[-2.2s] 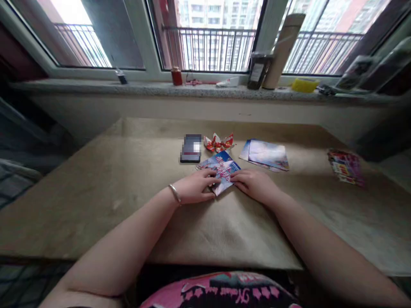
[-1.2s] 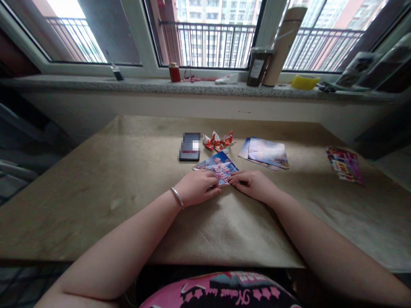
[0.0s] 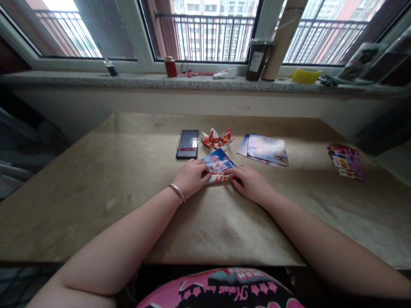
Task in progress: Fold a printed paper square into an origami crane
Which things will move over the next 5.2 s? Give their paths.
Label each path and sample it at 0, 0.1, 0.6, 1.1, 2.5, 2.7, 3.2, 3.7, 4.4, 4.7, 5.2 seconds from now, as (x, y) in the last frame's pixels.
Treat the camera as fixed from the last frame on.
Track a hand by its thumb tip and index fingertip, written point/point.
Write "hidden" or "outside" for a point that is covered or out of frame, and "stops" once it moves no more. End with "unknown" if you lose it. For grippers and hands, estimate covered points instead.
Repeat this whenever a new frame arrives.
left hand: (210, 174)/(207, 175) (210, 174)/(207, 175) (210, 174)/(209, 175) (208, 184)/(211, 178) (209, 181)/(214, 176) (207, 180)/(213, 175) (208, 180)/(209, 179) (209, 178)/(209, 177) (212, 178)/(216, 174) (212, 179)/(216, 173) (215, 182)/(215, 177)

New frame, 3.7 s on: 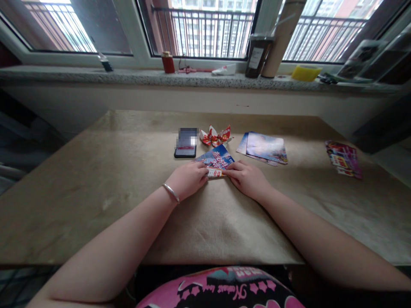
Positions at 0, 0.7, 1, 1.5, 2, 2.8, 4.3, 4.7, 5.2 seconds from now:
left hand: (208, 177)/(208, 175) (211, 177)/(214, 172) (210, 178)/(215, 172) (214, 180)/(214, 176) (213, 178)/(216, 175) (216, 179)/(219, 174) (218, 190)/(226, 176) stops
right hand: (230, 177)/(222, 174) (229, 176)/(222, 173) (232, 175)/(227, 175) (232, 174)/(226, 175) (232, 175)/(227, 175) (233, 175)/(227, 175) (234, 178)/(227, 177) (233, 179)/(226, 179) (242, 176)/(236, 178)

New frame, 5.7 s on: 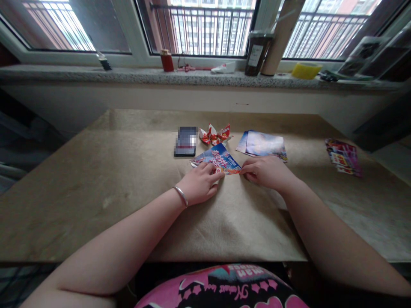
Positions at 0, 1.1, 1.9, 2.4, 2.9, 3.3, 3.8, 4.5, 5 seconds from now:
left hand: (218, 186)/(224, 176) (218, 186)/(224, 175) (217, 184)/(226, 175) (212, 178)/(218, 177) (208, 178)/(214, 178) (203, 178)/(207, 180) (201, 178)/(204, 182) (200, 178)/(203, 180) (211, 175)/(207, 176)
right hand: (249, 173)/(242, 175) (238, 176)/(231, 174) (232, 179)/(226, 178) (232, 177)/(226, 177) (231, 178)/(225, 178) (232, 177)/(226, 178) (234, 178)/(226, 178) (233, 177)/(227, 178) (229, 176)/(227, 177)

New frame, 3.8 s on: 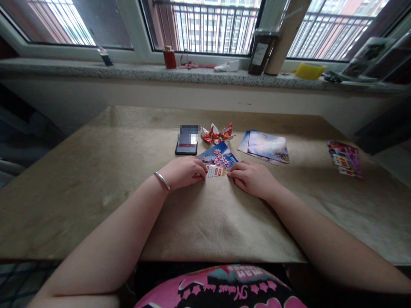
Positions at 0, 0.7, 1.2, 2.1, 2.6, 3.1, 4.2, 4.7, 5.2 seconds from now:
left hand: (202, 177)/(205, 182) (201, 177)/(203, 179) (212, 174)/(208, 175) (219, 175)/(215, 177) (214, 171)/(211, 173) (209, 168)/(209, 169) (215, 177)/(216, 178) (208, 176)/(209, 177) (214, 176)/(217, 173)
right hand: (235, 178)/(228, 178) (235, 177)/(228, 177) (231, 176)/(229, 176) (231, 178)/(230, 179) (240, 176)/(238, 177) (247, 173)/(247, 174) (233, 177)/(233, 180) stops

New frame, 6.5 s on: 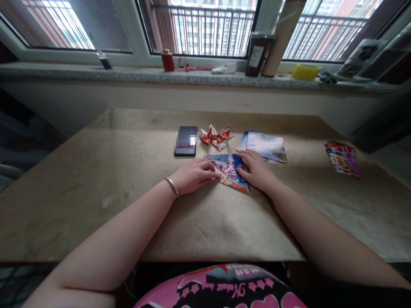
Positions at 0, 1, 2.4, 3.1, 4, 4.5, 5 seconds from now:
left hand: (214, 179)/(221, 178) (219, 189)/(221, 169) (212, 184)/(220, 170) (214, 177)/(219, 177) (215, 184)/(222, 180) (216, 184)/(223, 180) (218, 183)/(226, 181)
right hand: (239, 168)/(234, 156) (238, 169)/(236, 170) (240, 178)/(239, 180) (240, 169)/(243, 173) (242, 167)/(243, 168) (235, 162)/(234, 162) (237, 165)/(237, 166)

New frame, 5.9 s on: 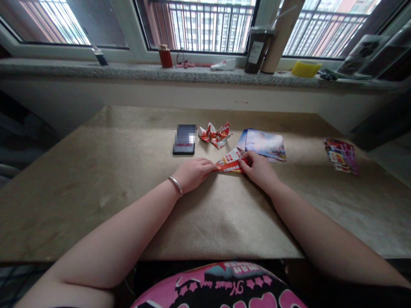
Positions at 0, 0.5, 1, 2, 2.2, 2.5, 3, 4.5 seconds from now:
colorful printed paper square: (231, 162) (230, 164) (228, 164) (224, 165) (223, 166) (223, 166) (223, 165) (219, 165)
left hand: (211, 171)/(217, 170) (214, 180)/(223, 174) (213, 180)/(223, 174) (211, 180)/(217, 176) (212, 179)/(216, 176) (213, 179)/(216, 176) (209, 176)/(211, 177) (207, 178)/(214, 176)
right hand: (240, 162)/(241, 162) (237, 164)/(237, 160) (228, 168)/(230, 169) (224, 167)/(228, 169) (225, 167)/(228, 169) (225, 167)/(228, 168) (225, 168)/(228, 169) (222, 172)/(219, 174)

